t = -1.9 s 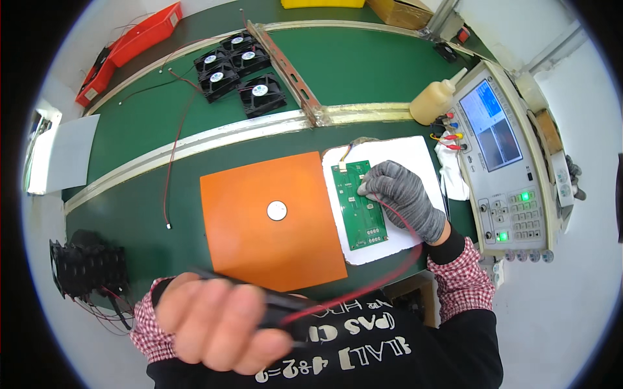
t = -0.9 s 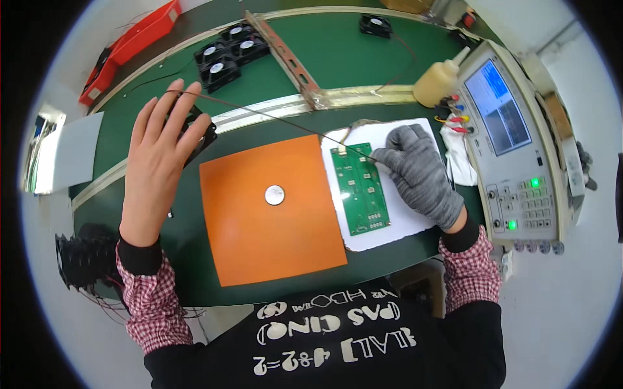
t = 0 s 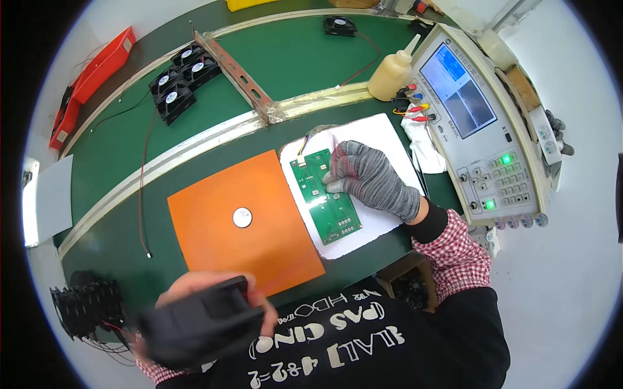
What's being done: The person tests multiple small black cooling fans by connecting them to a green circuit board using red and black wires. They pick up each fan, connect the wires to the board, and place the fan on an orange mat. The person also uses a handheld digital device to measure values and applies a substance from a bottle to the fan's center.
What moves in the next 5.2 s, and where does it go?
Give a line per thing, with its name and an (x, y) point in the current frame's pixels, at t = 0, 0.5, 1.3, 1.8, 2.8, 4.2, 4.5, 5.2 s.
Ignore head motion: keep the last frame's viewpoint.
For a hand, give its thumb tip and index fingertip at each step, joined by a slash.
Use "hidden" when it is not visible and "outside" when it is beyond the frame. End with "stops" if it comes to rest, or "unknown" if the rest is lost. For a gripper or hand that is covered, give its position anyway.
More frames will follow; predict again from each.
black cooling fan with wires: (200, 321) (294, 58) (384, 21) stops
black cooling fan with wires: (174, 102) (174, 102) (157, 168) (250, 218) (272, 45) (341, 25) stops
black cooling fan with wires: (201, 71) (201, 71) (201, 71) (201, 71) hidden (240, 218) (252, 220) (197, 339)
left hand: (238, 331)/(221, 268) (221, 100)/(207, 64) (170, 219)/(169, 212) (267, 248)/(236, 184) (228, 74)/(215, 48) (242, 251)/(237, 242) (270, 255)/(247, 184) (193, 366)/(218, 305)
right hand: (331, 190)/(332, 181) (341, 173)/(343, 165) (345, 167)/(340, 159) (336, 187)/(334, 178) (342, 168)/(344, 152) (330, 186)/(329, 177) (336, 184)/(324, 174) (335, 189)/(331, 182)

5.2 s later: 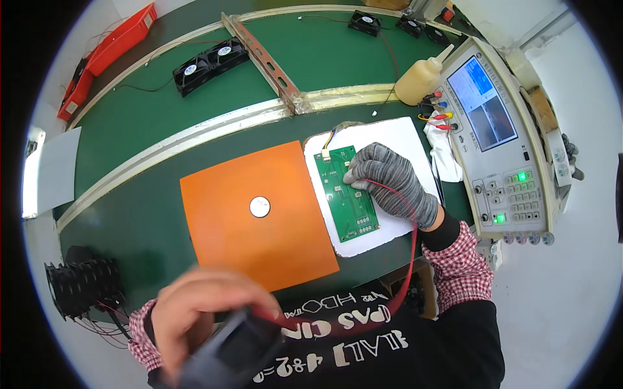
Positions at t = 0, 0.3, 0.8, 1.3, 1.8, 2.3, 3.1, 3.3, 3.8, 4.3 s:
black cooling fan with wires: (234, 350) (242, 245) (351, 25) stops
black cooling fan with wires: (227, 54) (227, 54) (239, 67) (141, 141) (272, 203) (207, 359) (328, 53) (367, 19) stops
black cooling fan with wires: (193, 74) (193, 74) (193, 74) (193, 74) (193, 74) (193, 74) (193, 74) (227, 63) (202, 179) hidden
left hand: (209, 369)/(237, 302) (281, 275)/(153, 196) (248, 81)/(236, 44) (164, 163)/(133, 108) (279, 246)/(269, 170) (189, 362)/(269, 344) (286, 68)/(264, 11) (236, 80)/(216, 48) (182, 185)/(208, 162) (241, 258)/(272, 249)
right hand: (353, 187)/(350, 179) (355, 181)/(350, 179) (363, 177)/(365, 158) (368, 163)/(361, 153) (355, 182)/(349, 175) (353, 187)/(349, 177) (354, 176)/(353, 165) (361, 168)/(366, 144) (375, 181)/(364, 169) (356, 213)/(333, 200)

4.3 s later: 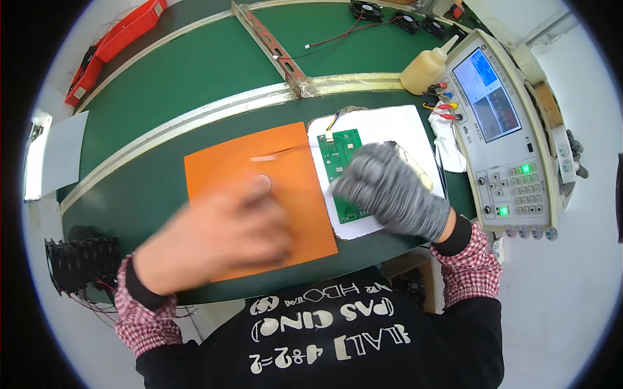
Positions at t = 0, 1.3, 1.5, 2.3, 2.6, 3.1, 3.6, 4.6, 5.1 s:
black cooling fan with wires: hidden (159, 271) (182, 309) (57, 267) (97, 246) (258, 226) (272, 227) stops
small knife with pale handle: (411, 163) (411, 163) (411, 163) (410, 150) (428, 153) (319, 216) (312, 221) (301, 209) (296, 212)
left hand: (240, 234)/(272, 225) (195, 281)/(211, 273) (171, 269)/(158, 238) (69, 278)/(40, 245) (120, 272)/(80, 211) (270, 263)/(244, 190) (279, 258)/(254, 198) stops
right hand: (358, 195)/(336, 182) (350, 172)/(351, 163) (351, 172)/(355, 161) (428, 169)/(427, 148) (436, 164)/(437, 149) (330, 222)/(332, 203) (310, 228)/(311, 205) (286, 226)/(302, 207) (282, 230)/(297, 208)

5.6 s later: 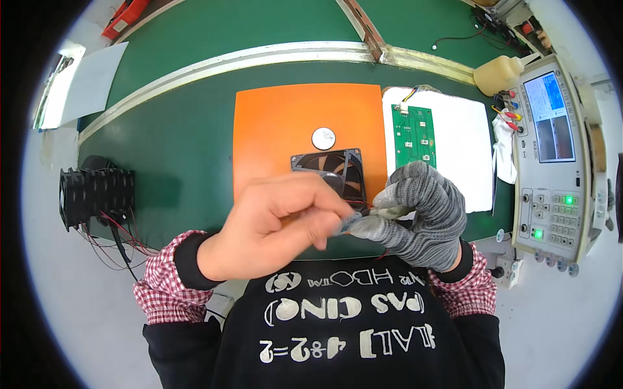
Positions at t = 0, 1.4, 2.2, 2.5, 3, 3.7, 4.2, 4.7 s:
black cooling fan with wires: (331, 177) (331, 192) (330, 191) (332, 191) (195, 55) (295, 19) stops
black cooling fan with wires: (67, 199) (67, 199) (67, 199) (67, 199) (67, 199) (275, 179) (330, 188) (332, 186)
small knife with pale handle: (384, 211) (370, 197) (362, 191) (369, 183) (426, 141) (391, 182) (368, 191) (362, 179)
left hand: (337, 225)/(338, 199) (321, 230)/(325, 153) (322, 239)/(323, 159) (318, 230)/(331, 184) (218, 122)/(193, 67) (277, 204)/(278, 134) (327, 227)/(316, 149) (336, 222)/(318, 147)
right hand: (353, 233)/(382, 206) (356, 207)/(359, 183) (355, 201)/(356, 184) (383, 190)/(382, 172) (428, 149)/(432, 130) (390, 191)/(399, 160) (364, 199)/(371, 179) (360, 190)/(361, 172)

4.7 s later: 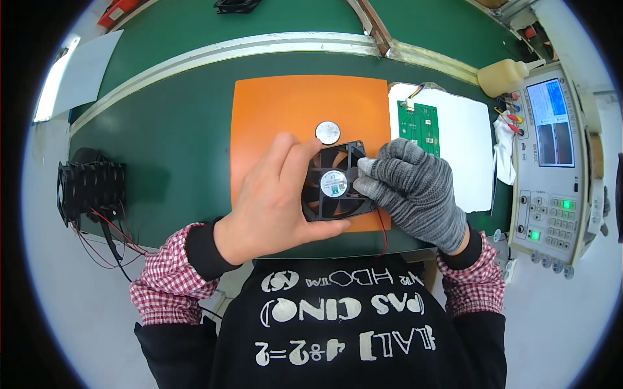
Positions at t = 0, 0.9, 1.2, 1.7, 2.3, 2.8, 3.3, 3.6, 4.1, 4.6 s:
black cooling fan with wires: (335, 183) (339, 185) (349, 179) (340, 183) (326, 188) (333, 190) (332, 189) (331, 189) (343, 183) (261, 1)
small knife with pale handle: (366, 176) (393, 193) (405, 209) (392, 225) (360, 226) (373, 198) (368, 190) (365, 189) (450, 140) (444, 139)
left hand: (337, 220)/(322, 142) (337, 223)/(326, 148) (348, 216)/(346, 186) (328, 183)/(323, 169) (325, 185)/(332, 159) (318, 228)/(326, 148) (317, 229)/(324, 150) (322, 246)/(323, 173) (321, 228)/(336, 186) (98, 165)/(59, 135)
right hand: (364, 188)/(365, 169) (361, 204)/(394, 185) (372, 230)/(406, 201) (362, 243)/(393, 220) (343, 237)/(360, 222) (361, 207)/(363, 183) (360, 201)/(361, 179) (360, 199)/(361, 179) (444, 147)/(453, 130) (443, 148)/(449, 131)

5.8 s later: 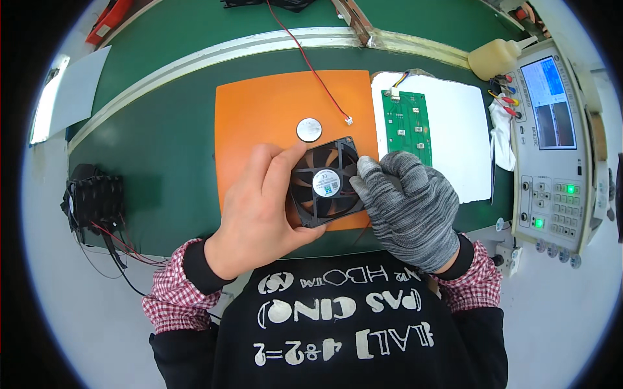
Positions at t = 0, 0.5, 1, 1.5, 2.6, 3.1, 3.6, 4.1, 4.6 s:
black cooling fan with wires: (326, 182) (326, 186) (327, 178) (326, 183) (328, 184) (333, 185) (249, 48) (198, 30) (198, 30)
black cooling fan with wires: (74, 204) (74, 204) (74, 204) (74, 204) (74, 204) (74, 204) (74, 204) (74, 198) (321, 152)
small knife with pale handle: hidden (368, 183) (381, 209) (368, 223) (363, 185) (397, 163) (430, 143) (424, 147) (367, 196)
left hand: (311, 220)/(304, 147) (313, 222)/(309, 149) (335, 227)/(337, 214) (315, 187)/(312, 169) (319, 234)/(309, 145) (319, 226)/(328, 182) (226, 124)/(189, 65) (93, 197)/(65, 165) (298, 135)/(268, 140)
right hand: (369, 190)/(362, 166) (338, 199)/(356, 183) (352, 227)/(379, 197) (340, 236)/(360, 216) (353, 193)/(356, 171) (358, 197)/(366, 174) (433, 153)/(437, 136) (423, 158)/(427, 135) (367, 204)/(372, 182)

